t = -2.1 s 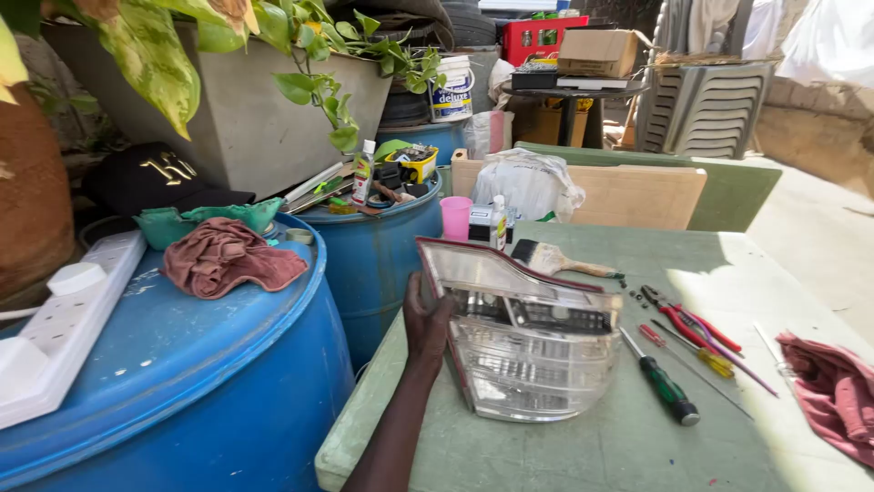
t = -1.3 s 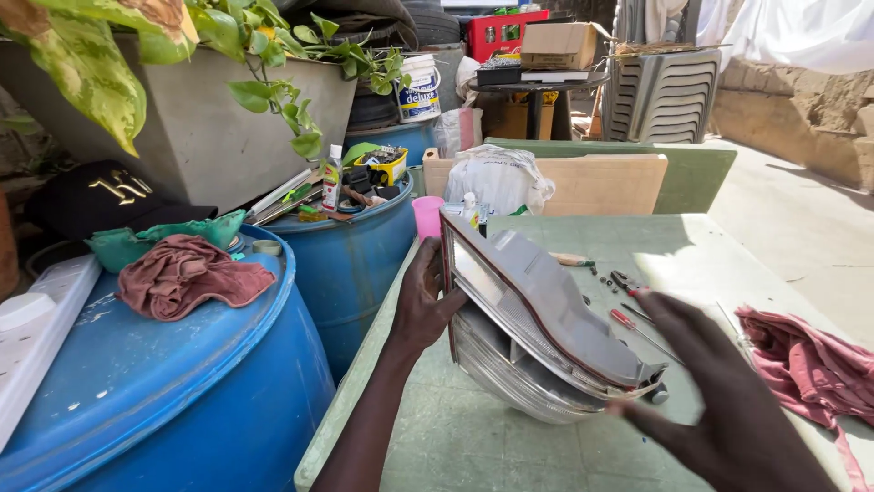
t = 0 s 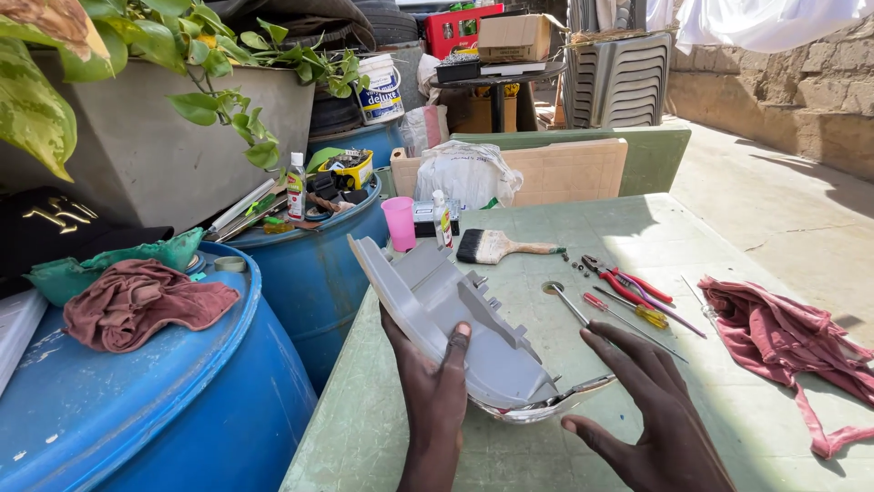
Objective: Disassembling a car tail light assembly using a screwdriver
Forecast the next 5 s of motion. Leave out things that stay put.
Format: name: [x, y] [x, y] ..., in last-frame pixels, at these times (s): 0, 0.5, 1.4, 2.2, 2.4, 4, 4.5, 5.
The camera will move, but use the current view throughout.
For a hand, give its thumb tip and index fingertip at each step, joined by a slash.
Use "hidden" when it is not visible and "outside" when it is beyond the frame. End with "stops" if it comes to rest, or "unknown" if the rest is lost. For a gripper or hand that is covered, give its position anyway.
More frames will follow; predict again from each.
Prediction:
car tail light assembly: [462, 331] [456, 336] [480, 322] [455, 335] [462, 349] [473, 362] [442, 343] [384, 370]
left hand: [462, 328]/[385, 293] [454, 325]/[394, 289] [513, 377]/[505, 362] [483, 411]/[470, 405] [474, 432]/[461, 425] [421, 376]/[401, 338] [407, 386]/[391, 326] [299, 404]/[282, 346]
right hand: [559, 427]/[580, 334] [540, 418]/[549, 421] [566, 381]/[568, 384] [528, 417]/[535, 404] [518, 426]/[522, 419] unknown

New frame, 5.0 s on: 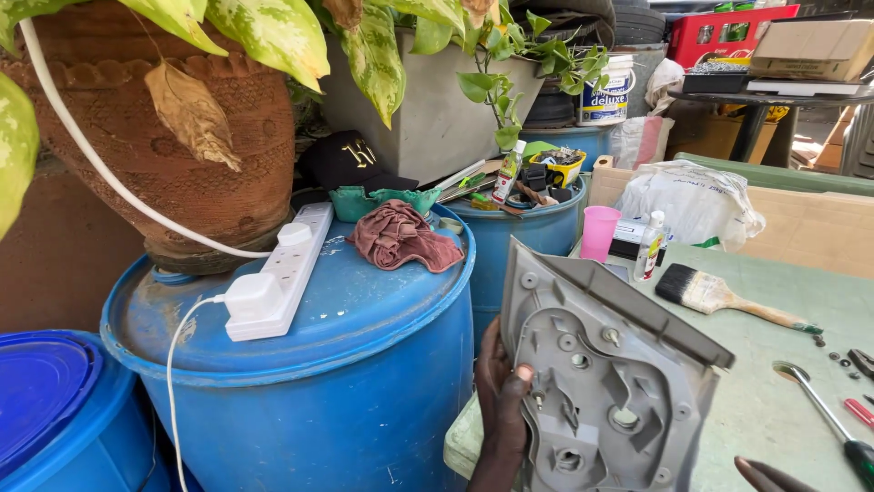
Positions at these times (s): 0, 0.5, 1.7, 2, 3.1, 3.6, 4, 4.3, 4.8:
car tail light assembly: [608, 376] [600, 361] [800, 277] [822, 194] [776, 167] [755, 189] [760, 200] [754, 219] [711, 284]
left hand: [526, 371]/[504, 312] [506, 342]/[491, 290] [644, 206]/[653, 177] [718, 160]/[716, 130] [707, 142]/[706, 119] [609, 190]/[621, 169] [636, 144]/[656, 141] [630, 151]/[623, 151] [672, 192]/[654, 217]

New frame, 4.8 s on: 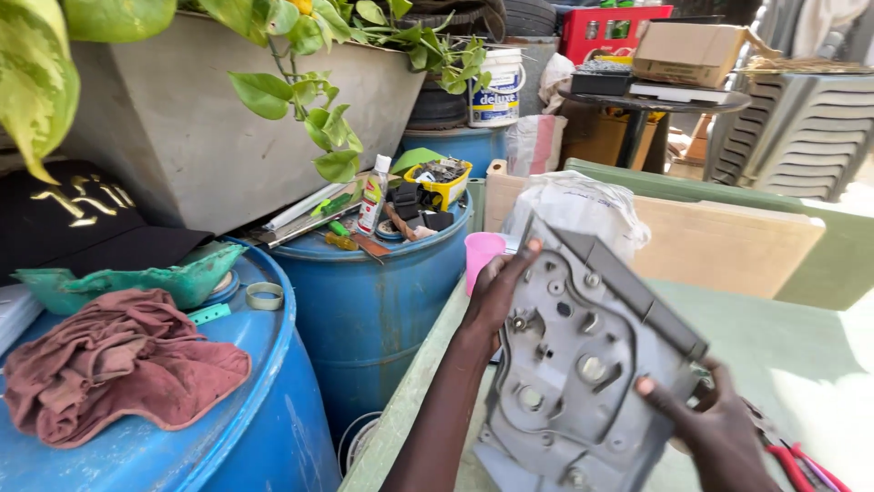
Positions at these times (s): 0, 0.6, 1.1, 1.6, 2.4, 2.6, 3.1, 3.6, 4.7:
car tail light assembly: [587, 362] [584, 433] [583, 443] [595, 411] [581, 424] [589, 448] [597, 457] [600, 466] [590, 464]
small metal screw: hidden hidden hidden hidden hidden hidden [743, 408] [782, 373] [672, 474]
left hand: [537, 242]/[519, 273] [590, 295]/[602, 312] [608, 308]/[570, 278] [500, 420]/[463, 380] [491, 400]/[489, 373] [490, 393]/[490, 371] [485, 388]/[489, 367] [478, 386]/[484, 364] [480, 383]/[491, 369]
right hand: [644, 384]/[674, 359] [684, 410]/[650, 397] [680, 427]/[701, 444] [691, 436]/[700, 456] [745, 421]/[748, 406] [776, 434]/[761, 419] [749, 411]/[742, 412] [786, 375]/[781, 371] [683, 472]/[669, 480]

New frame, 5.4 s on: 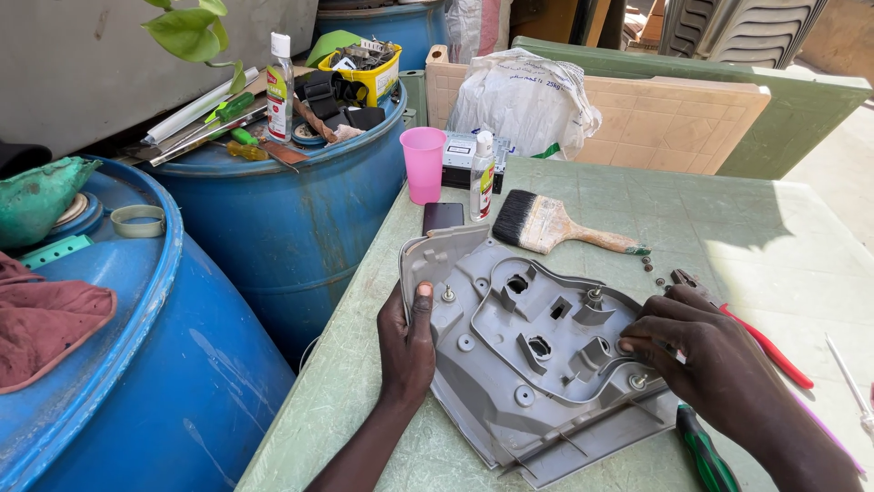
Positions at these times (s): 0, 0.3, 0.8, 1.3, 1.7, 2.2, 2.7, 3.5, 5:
car tail light assembly: [542, 353] [542, 353] [542, 355] [544, 354] [543, 355] [547, 355] [550, 352] [566, 348] [555, 328]
small metal screw: hidden hidden hidden hidden hidden hidden [664, 283] [645, 245] [507, 244]
left hand: [422, 285]/[436, 268] [422, 286]/[436, 268] [423, 286]/[438, 269] [424, 286]/[436, 269] [424, 286]/[436, 268] [427, 288]/[439, 271] [433, 287]/[446, 272] [449, 292]/[454, 277] [464, 304]/[465, 283]
right hand: [630, 343]/[622, 353] [631, 348]/[621, 354] [632, 347]/[624, 353] [629, 349]/[622, 353] [632, 350]/[622, 342] [629, 339]/[636, 353] [676, 290]/[670, 279] [651, 251]/[642, 243] [515, 242]/[506, 244]

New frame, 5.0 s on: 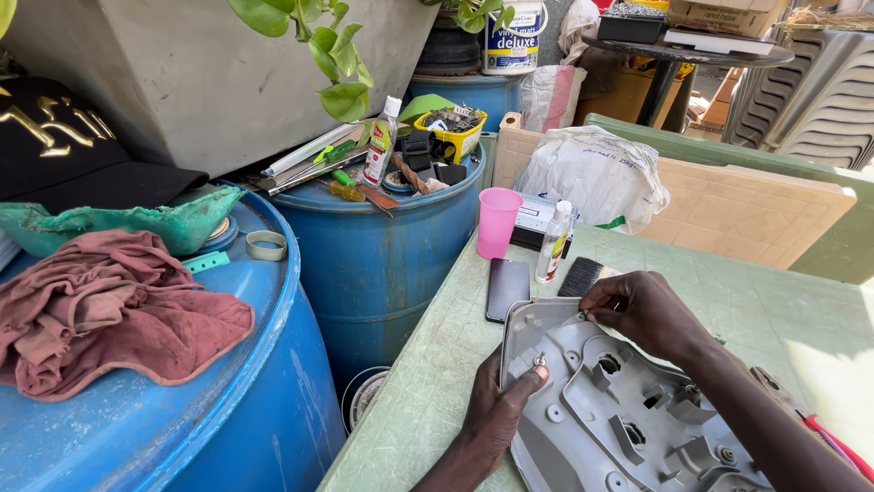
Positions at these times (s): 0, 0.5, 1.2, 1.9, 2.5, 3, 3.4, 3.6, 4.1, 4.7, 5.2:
right hand: [591, 313]/[582, 315] [584, 314]/[581, 320] [582, 316]/[603, 318] [587, 317]/[590, 324] [585, 317]/[584, 324] [576, 308]/[604, 330] [585, 318]/[593, 323] [579, 315]/[587, 324] [590, 316]/[595, 324] [583, 316]/[587, 324] [578, 317]/[596, 327]

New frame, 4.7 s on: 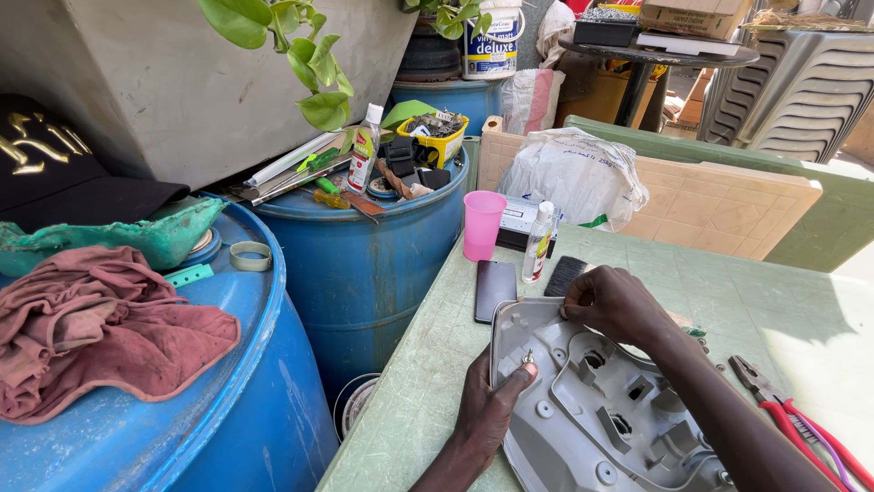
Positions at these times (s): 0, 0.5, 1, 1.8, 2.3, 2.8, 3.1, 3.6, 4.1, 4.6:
car tail light assembly: [621, 406] [623, 405] [621, 406] [622, 406] [633, 429] [635, 423] [638, 421] [641, 424] [638, 421] [635, 420]
small metal screw: [563, 316] [561, 316] [560, 315] [566, 313] [583, 314] [583, 314] [583, 314] [583, 314] hidden hidden
small metal screw: hidden hidden hidden hidden hidden [706, 334] [605, 326] [581, 357] [572, 356] [571, 357]
left hand: [530, 367]/[528, 348] [531, 366]/[529, 348] [531, 367]/[529, 348] [530, 367]/[525, 349] [540, 369]/[533, 343] [531, 372]/[531, 344] [543, 377]/[532, 347] [554, 382]/[544, 327] stops
right hand: [570, 313]/[574, 321] [565, 314]/[583, 323] [572, 311]/[597, 313] [575, 312]/[575, 317] [730, 361]/[719, 349] [712, 332]/[698, 331] [615, 330]/[598, 326] [578, 354]/[578, 364] [580, 353]/[580, 362] [566, 351]/[577, 364]

